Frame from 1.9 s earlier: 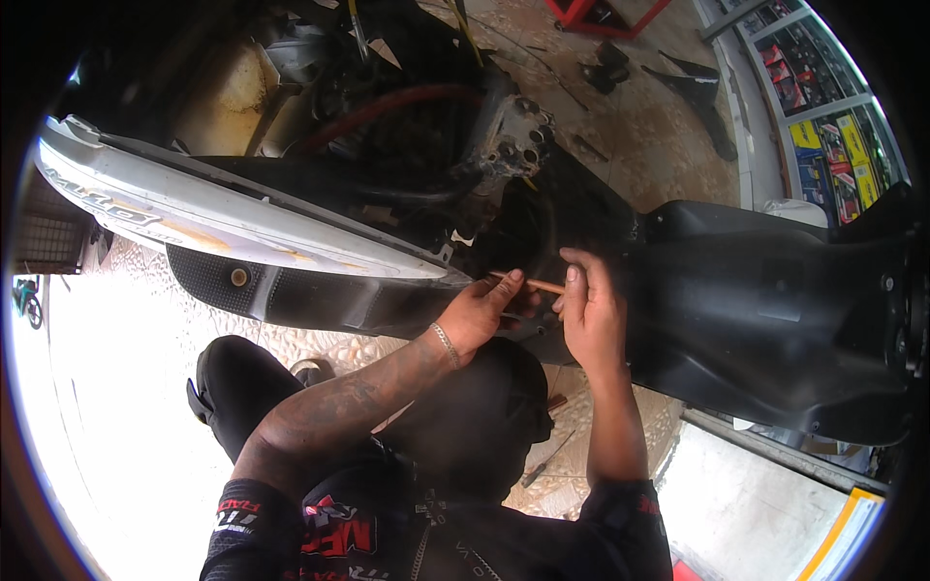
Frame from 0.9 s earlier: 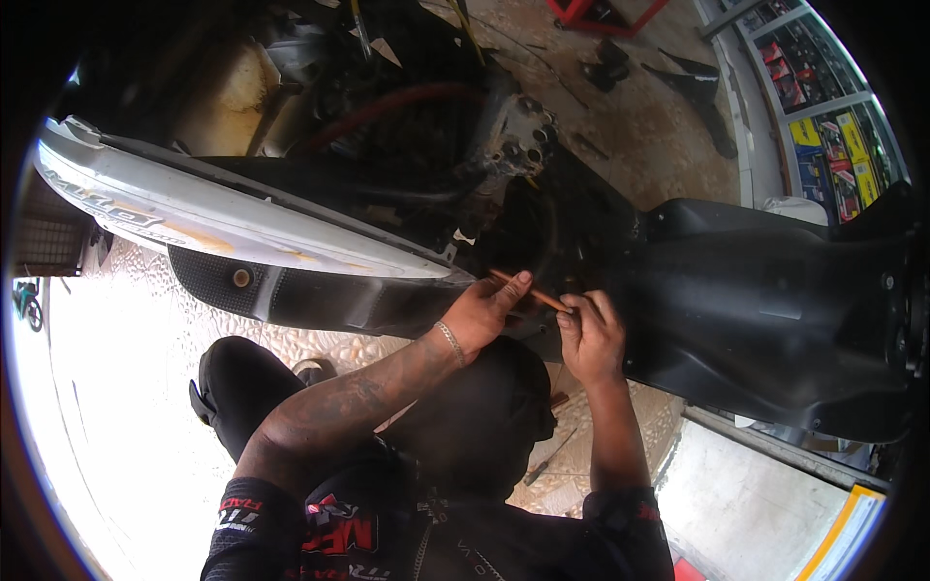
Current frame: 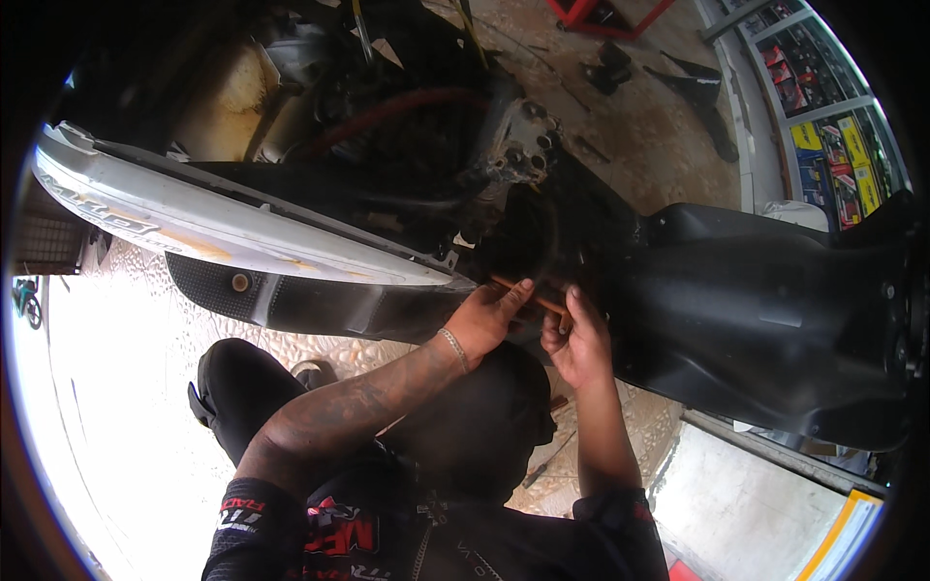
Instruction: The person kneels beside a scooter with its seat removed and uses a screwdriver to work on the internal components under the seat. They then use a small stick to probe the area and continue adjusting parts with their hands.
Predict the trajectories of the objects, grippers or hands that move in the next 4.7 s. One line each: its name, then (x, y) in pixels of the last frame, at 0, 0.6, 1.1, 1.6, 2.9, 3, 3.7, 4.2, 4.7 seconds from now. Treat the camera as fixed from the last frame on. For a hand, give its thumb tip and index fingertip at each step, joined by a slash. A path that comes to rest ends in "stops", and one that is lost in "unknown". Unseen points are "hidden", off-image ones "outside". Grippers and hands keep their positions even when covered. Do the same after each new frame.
orange-brown T-handle socket wrench: (542, 302) (541, 302) (542, 300) (543, 303) (543, 309) (543, 309) (521, 286) (559, 276) (570, 262)
left hand: (529, 280)/(531, 298) (533, 280)/(539, 299) (530, 279)/(533, 298) (529, 281)/(531, 296) (532, 284)/(538, 302) (532, 284)/(538, 301) (533, 298)/(530, 294) (236, 436)/(240, 388) (298, 530)/(294, 528)
right hand: (580, 289)/(552, 277) (569, 294)/(568, 268) (572, 289)/(551, 274) (560, 309)/(560, 303) (566, 304)/(560, 294) (565, 301)/(560, 287) (545, 312)/(551, 282) (578, 283)/(573, 271) (588, 277)/(585, 274)

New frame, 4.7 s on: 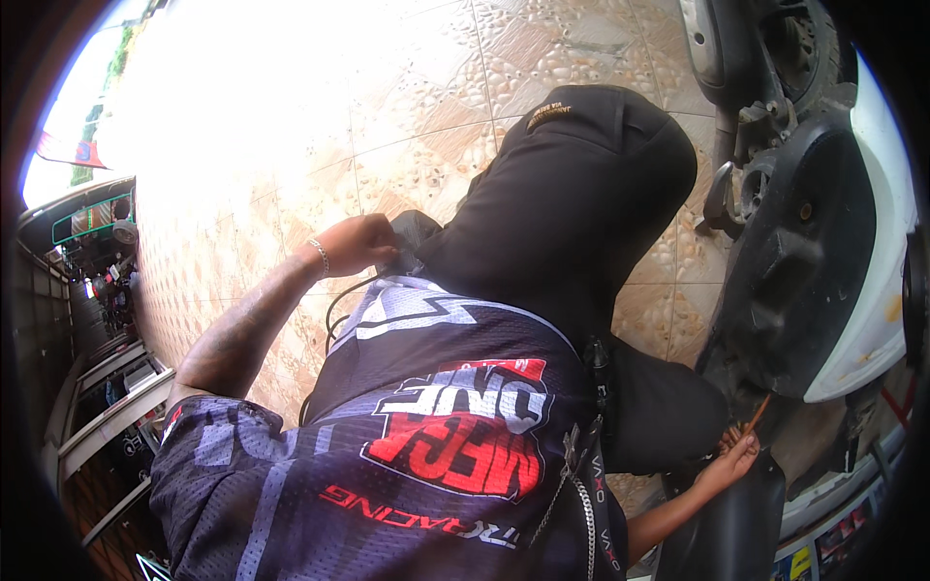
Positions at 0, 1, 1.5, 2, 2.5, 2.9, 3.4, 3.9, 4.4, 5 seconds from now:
orange-brown T-handle socket wrench: (757, 417) (741, 410) (751, 414) (746, 411) (761, 416) (745, 404) (753, 413) (742, 403) (751, 411) (763, 420)
left hand: (395, 253)/(388, 244) (374, 258)/(363, 262) (366, 252)/(364, 252) (369, 252)/(363, 254) (374, 251)/(367, 257) (374, 250)/(369, 252) (374, 248)/(366, 252) (374, 247)/(368, 250) (365, 242)/(358, 246) (368, 239)/(360, 244)
right hand: (753, 438)/(747, 429) (741, 433)/(730, 422) (761, 438)/(771, 426) (735, 435)/(747, 411) (762, 438)/(767, 424) (758, 424)/(759, 400) (739, 431)/(755, 426) (742, 427)/(747, 414) (761, 437)/(769, 419) (752, 438)/(764, 432)

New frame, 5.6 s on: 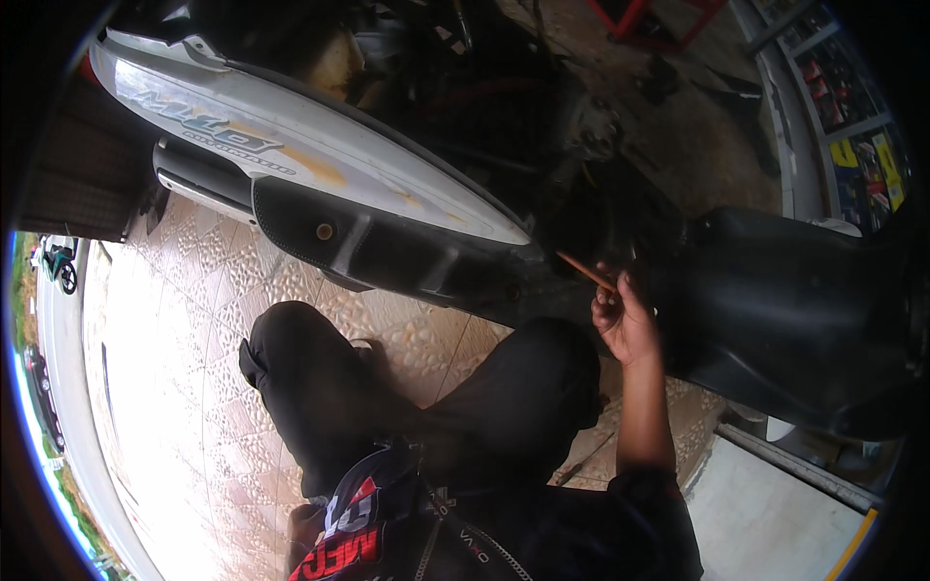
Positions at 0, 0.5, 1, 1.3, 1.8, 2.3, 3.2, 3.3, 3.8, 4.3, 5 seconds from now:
left hand: (324, 507)/(324, 515) (324, 507)/(324, 516) (325, 507)/(325, 517) (324, 508)/(325, 519) (323, 509)/(317, 509) (268, 451)/(246, 431) (266, 363)/(225, 325) (267, 360)/(225, 322) (274, 355)/(227, 314) (277, 349)/(224, 308) (278, 344)/(212, 305)
right hand: (621, 274)/(601, 264) (620, 282)/(628, 265) (612, 279)/(615, 267) (617, 265)/(609, 255) (603, 302)/(615, 271) (620, 264)/(603, 264) (589, 286)/(605, 268) (592, 286)/(607, 269) (615, 281)/(606, 277) (612, 298)/(609, 269) (625, 256)/(612, 242)

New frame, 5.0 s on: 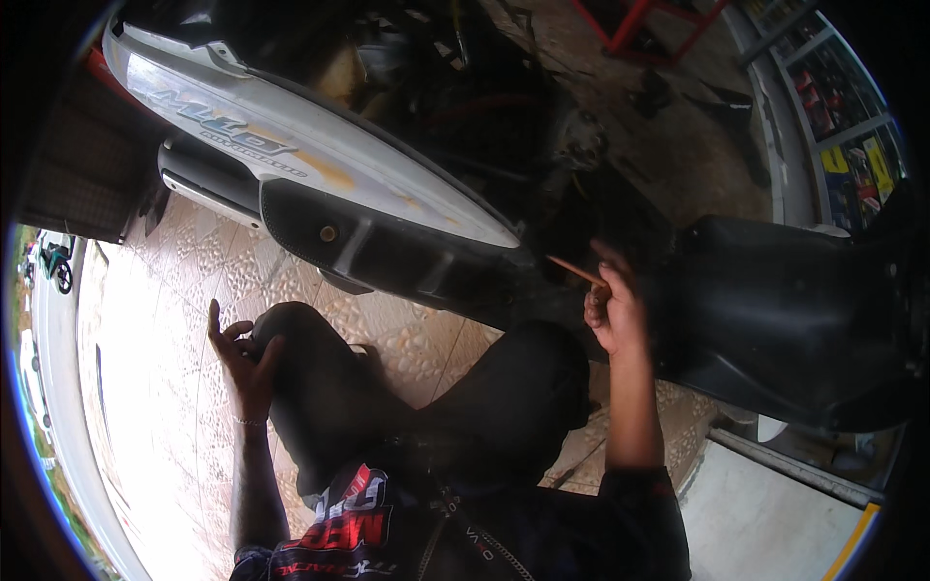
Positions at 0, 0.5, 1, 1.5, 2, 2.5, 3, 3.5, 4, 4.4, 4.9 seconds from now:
orange-brown T-handle socket wrench: (581, 273) (578, 277) (582, 273) (578, 281) (572, 278) (581, 278) (576, 273) (581, 280) (580, 279) (580, 268) (587, 251)
right hand: (612, 261)/(600, 248) (578, 304)/(600, 265) (599, 282)/(604, 276) (597, 292)/(594, 293) (589, 280)/(597, 284) (609, 268)/(589, 258) (582, 299)/(601, 272) (616, 266)/(607, 263) (612, 264)/(600, 267) (613, 248)/(603, 252) (612, 221)/(601, 230)

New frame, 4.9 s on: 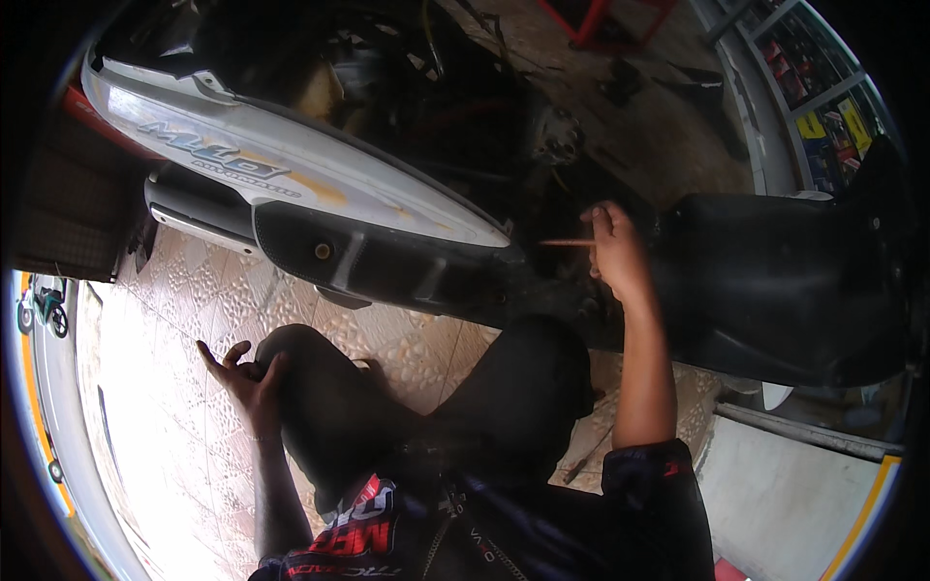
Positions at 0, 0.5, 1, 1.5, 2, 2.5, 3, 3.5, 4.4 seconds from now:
orange-brown T-handle socket wrench: (574, 243) (572, 227) (556, 233) stops
right hand: (596, 211)/(585, 221) (584, 195)/(585, 203) (572, 224)/(572, 227) (565, 220)/(564, 223) (565, 225)/(563, 227) (566, 224)/(562, 227) (562, 223)/(562, 236) (559, 227)/(560, 242) (552, 225)/(552, 237)

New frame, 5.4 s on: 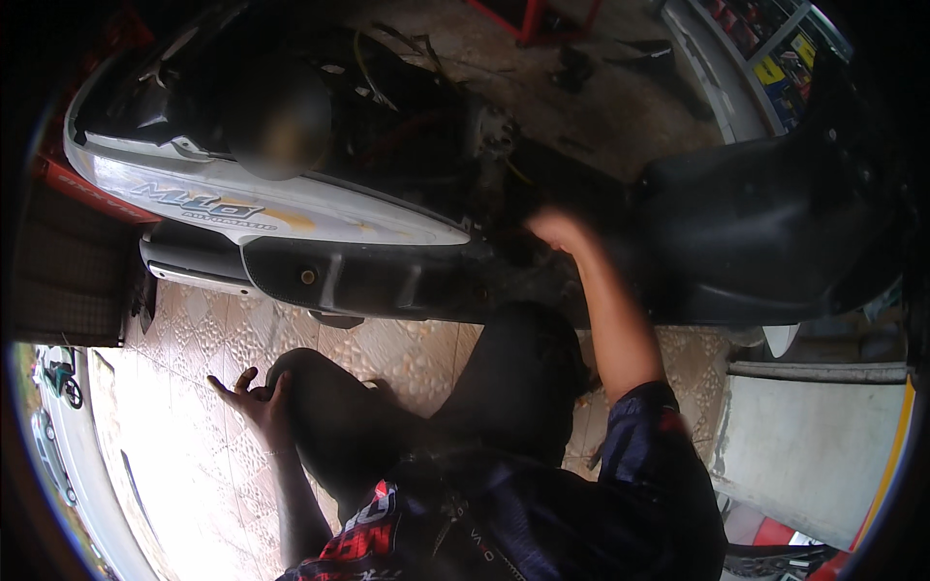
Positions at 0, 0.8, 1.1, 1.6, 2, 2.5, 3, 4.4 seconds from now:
orange-brown T-handle socket wrench: (522, 228) (628, 402) (604, 446) (581, 436) (581, 436) (581, 436) (581, 436) hidden
right hand: (528, 224)/(533, 223) (659, 367)/(661, 360) (625, 428)/(629, 423) (580, 330)/(579, 327) (481, 226)/(463, 234) (482, 209)/(464, 212) (464, 206)/(444, 213) (491, 217)/(476, 222)

